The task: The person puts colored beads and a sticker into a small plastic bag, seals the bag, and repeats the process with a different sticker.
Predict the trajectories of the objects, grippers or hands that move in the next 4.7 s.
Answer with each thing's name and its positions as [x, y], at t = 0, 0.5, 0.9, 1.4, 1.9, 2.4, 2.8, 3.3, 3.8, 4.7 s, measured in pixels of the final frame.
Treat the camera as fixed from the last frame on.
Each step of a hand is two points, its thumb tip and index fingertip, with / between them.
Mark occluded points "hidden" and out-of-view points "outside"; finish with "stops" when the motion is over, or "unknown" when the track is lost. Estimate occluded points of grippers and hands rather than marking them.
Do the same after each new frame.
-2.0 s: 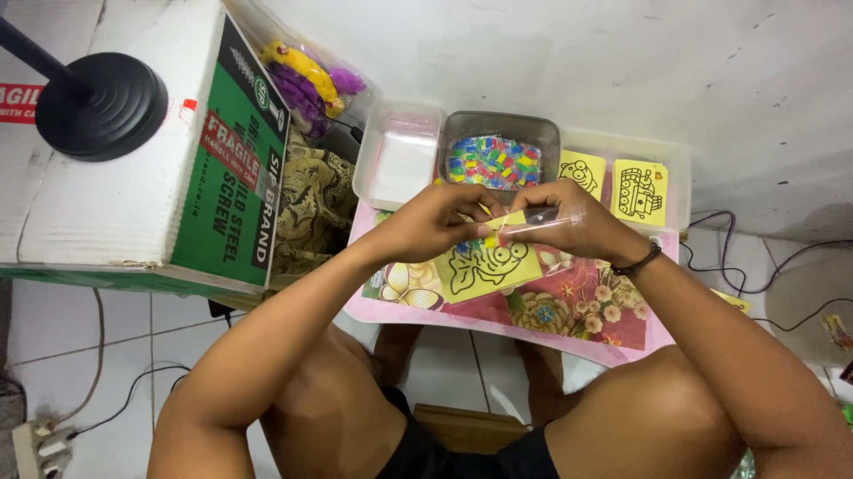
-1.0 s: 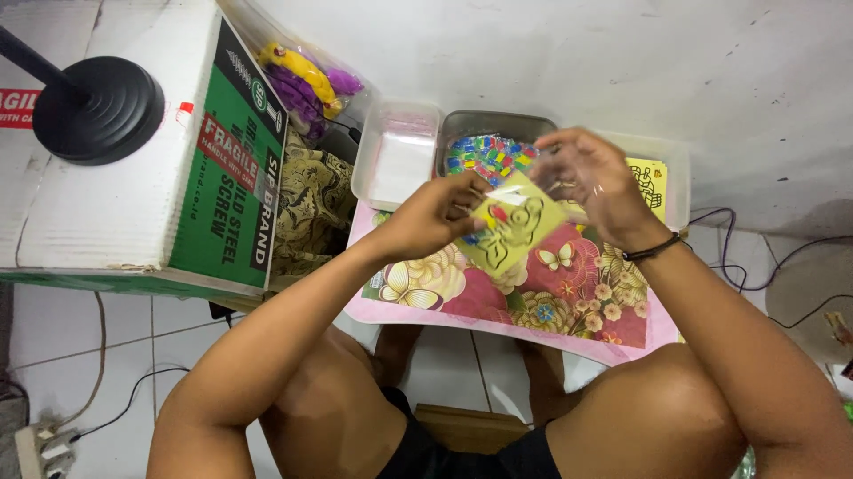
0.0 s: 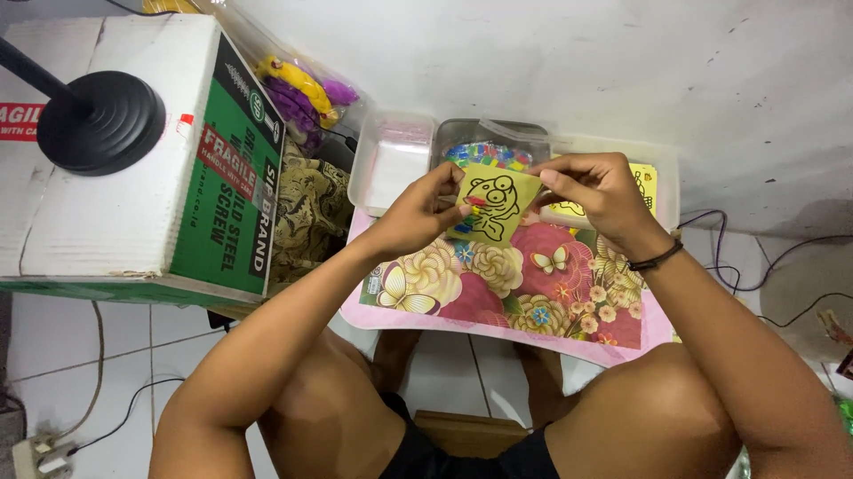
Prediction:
bagged yellow fish sticker with beads: [493, 205] [497, 218] [497, 208] [500, 199] [505, 217] [496, 207] [536, 199] [658, 167] [812, 236] [712, 363]
left hand: [468, 208]/[468, 193] [482, 209]/[474, 210] [464, 178]/[478, 185] [468, 184]/[475, 178] [474, 200]/[466, 162] [459, 192]/[466, 181] [455, 223]/[466, 195] [456, 269]/[453, 254] [455, 268]/[460, 251] [433, 259]/[437, 252]
right hand: [541, 174]/[532, 172] [538, 183]/[535, 186] [553, 178]/[573, 137] [539, 186]/[543, 168] [539, 181]/[543, 183] [539, 198]/[525, 187] [575, 181]/[563, 172] [705, 154]/[698, 145] outside [727, 372]/[731, 367]

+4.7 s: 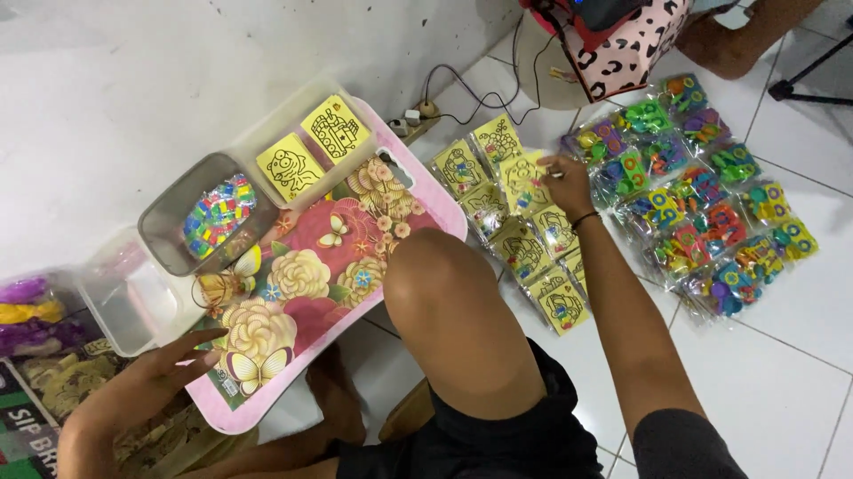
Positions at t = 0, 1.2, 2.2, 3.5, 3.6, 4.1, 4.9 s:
small clear plastic bag: hidden hidden [115, 301] [63, 311] [10, 297] [77, 295] [156, 288]
left hand: [207, 359]/[222, 340] [230, 353]/[242, 332] [164, 392]/[174, 369] [150, 371]/[163, 344] [125, 362]/[140, 339] [60, 319]/[104, 297] [144, 305]/[169, 297]
right hand: [542, 178]/[539, 173] [538, 186]/[533, 177] [149, 268]/[152, 266] [75, 279]/[86, 277] [56, 271]/[66, 267] [161, 319]/[166, 320] [178, 272]/[182, 268]

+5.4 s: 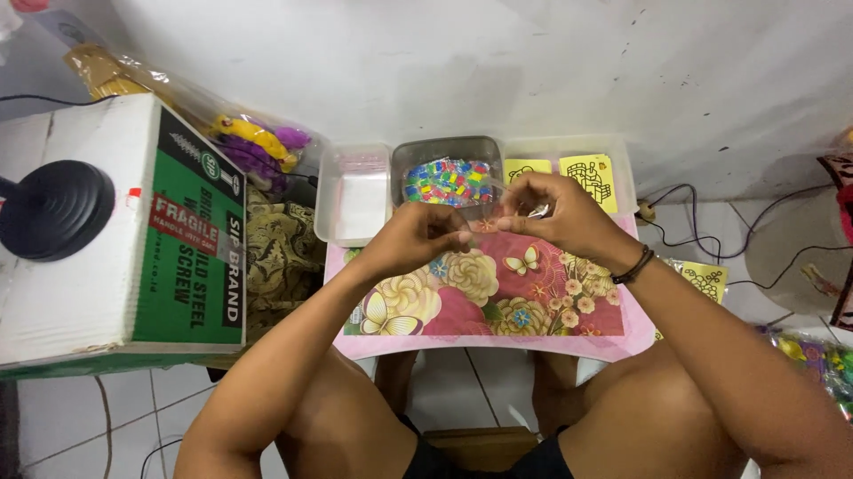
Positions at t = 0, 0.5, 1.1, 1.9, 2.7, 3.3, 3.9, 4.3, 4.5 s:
small clear plastic bag: [484, 217] [485, 215] [454, 239] [441, 255] [455, 273] [457, 274] [459, 262] stops
left hand: [468, 242]/[469, 240] [469, 241]/[461, 235] [438, 265]/[445, 236] [430, 259]/[432, 249] [453, 306]/[465, 246] [446, 293]/[462, 256] [448, 282]/[454, 246] stops
right hand: [499, 226]/[502, 207] [515, 207]/[499, 187] [487, 230]/[482, 229] [466, 256]/[450, 232] [453, 309]/[440, 283] [478, 284]/[473, 274] [564, 200]/[567, 201] [585, 204]/[588, 207] [613, 196]/[610, 183]

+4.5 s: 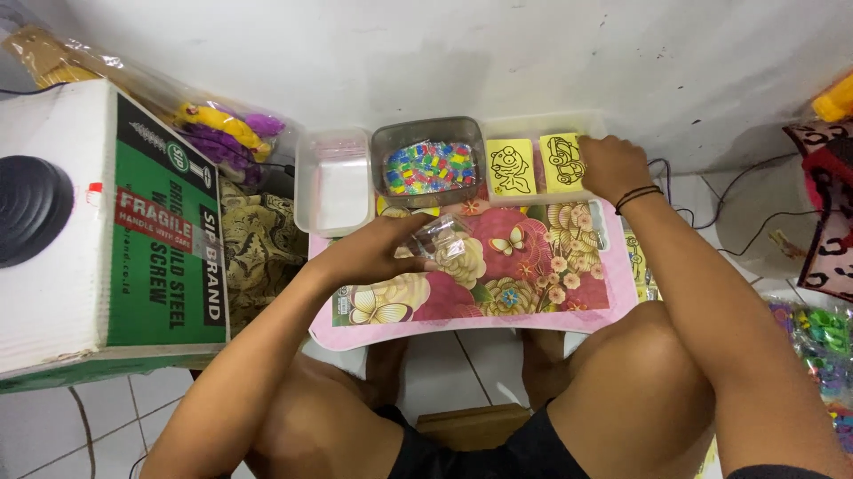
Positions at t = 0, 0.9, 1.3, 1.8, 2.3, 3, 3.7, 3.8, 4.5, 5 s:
small clear plastic bag: [441, 242] [418, 234] [425, 264] [428, 284] [441, 276] [478, 240] [493, 204] [492, 196] [473, 227] [464, 209]
yellow tank sticker: [562, 157] [488, 185] [473, 216] [470, 217] [466, 239] [499, 218] [497, 202] [492, 198] [464, 229] [453, 214]
left hand: [431, 266]/[435, 225] [428, 256]/[441, 213] [429, 262]/[446, 232] [435, 244]/[456, 254] [435, 254]/[453, 259] [431, 277]/[455, 237] [414, 208]/[433, 198] [416, 204]/[425, 181] [437, 241]/[432, 219] [436, 227]/[428, 207]
right hand: [592, 169]/[589, 156] [547, 169]/[533, 141] [526, 184]/[500, 170] [518, 185]/[506, 158] [503, 211]/[487, 166] [520, 208]/[509, 172] [525, 223]/[522, 219] [546, 211]/[514, 220] [529, 188]/[506, 161] [506, 197]/[502, 171]

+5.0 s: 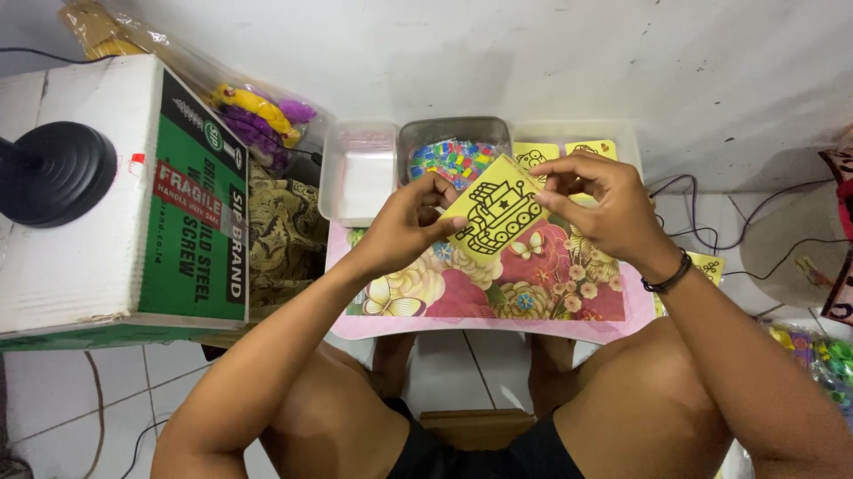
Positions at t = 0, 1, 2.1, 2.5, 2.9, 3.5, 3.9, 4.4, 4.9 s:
small clear plastic bag: [493, 208] [486, 228] [494, 229] [507, 187] [491, 191] [457, 185] [404, 166] [377, 159] [379, 153]
yellow tank sticker: [493, 208] [481, 234] [490, 234] [497, 193] [480, 198] [446, 192] [386, 173] [361, 167] [362, 162]
left hand: [464, 223]/[456, 203] [471, 224]/[465, 206] [464, 221]/[464, 212] [464, 236]/[462, 195] [449, 223]/[453, 190] [417, 210]/[417, 179] [361, 196]/[359, 175] [337, 190]/[334, 169] [337, 187]/[333, 163]
right hand: [537, 198]/[534, 172] [522, 228]/[504, 189] [543, 221]/[528, 189] [548, 189]/[547, 160] [545, 178]/[544, 171] [544, 168]/[537, 169] [525, 191]/[517, 177] [468, 182]/[465, 174] [416, 152]/[435, 144]

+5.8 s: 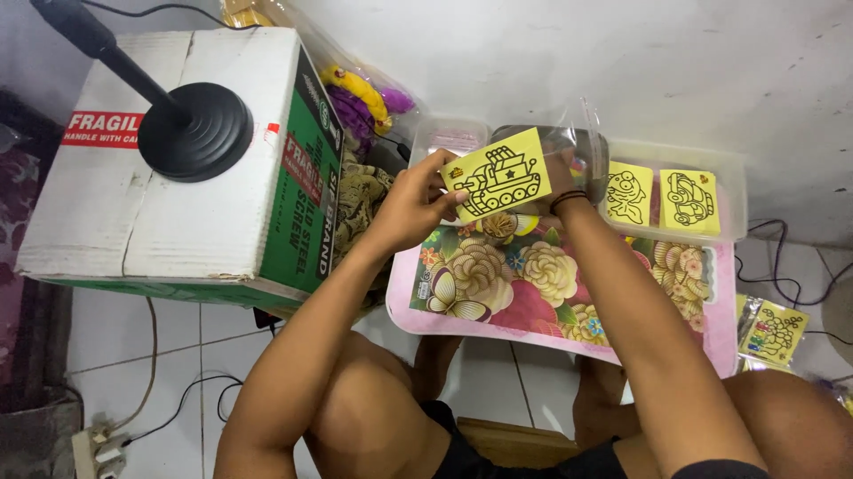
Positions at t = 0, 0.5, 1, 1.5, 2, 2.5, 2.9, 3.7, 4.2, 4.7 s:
small clear plastic bag: [514, 166] [537, 193] [568, 222] [587, 246] [607, 262] [594, 266] [597, 261] [603, 256] [591, 250] [534, 185]
yellow tank sticker: [496, 174] [518, 197] [547, 227] [567, 249] [587, 262] [574, 265] [577, 260] [583, 255] [571, 249] [515, 188]
strip of colored beads: hidden [591, 165] [657, 210] [646, 226] [614, 246] [583, 246] [576, 238] [574, 227] [561, 219] [500, 164]
left hand: [462, 194]/[465, 170] [483, 213]/[486, 189] [509, 241]/[516, 216] [524, 262]/[536, 232] [547, 274]/[563, 242] [562, 254]/[559, 247] [558, 251]/[558, 240] [555, 233]/[559, 238] [532, 224]/[538, 233] [479, 172]/[492, 175]
right hand: [531, 176]/[534, 169] [606, 171]/[600, 154] [672, 213]/[666, 197] [643, 231]/[653, 223] [621, 252]/[624, 209] [593, 258]/[598, 254] [608, 248]/[609, 247] [610, 234]/[613, 237] [606, 221]/[611, 233] [586, 213]/[585, 218]

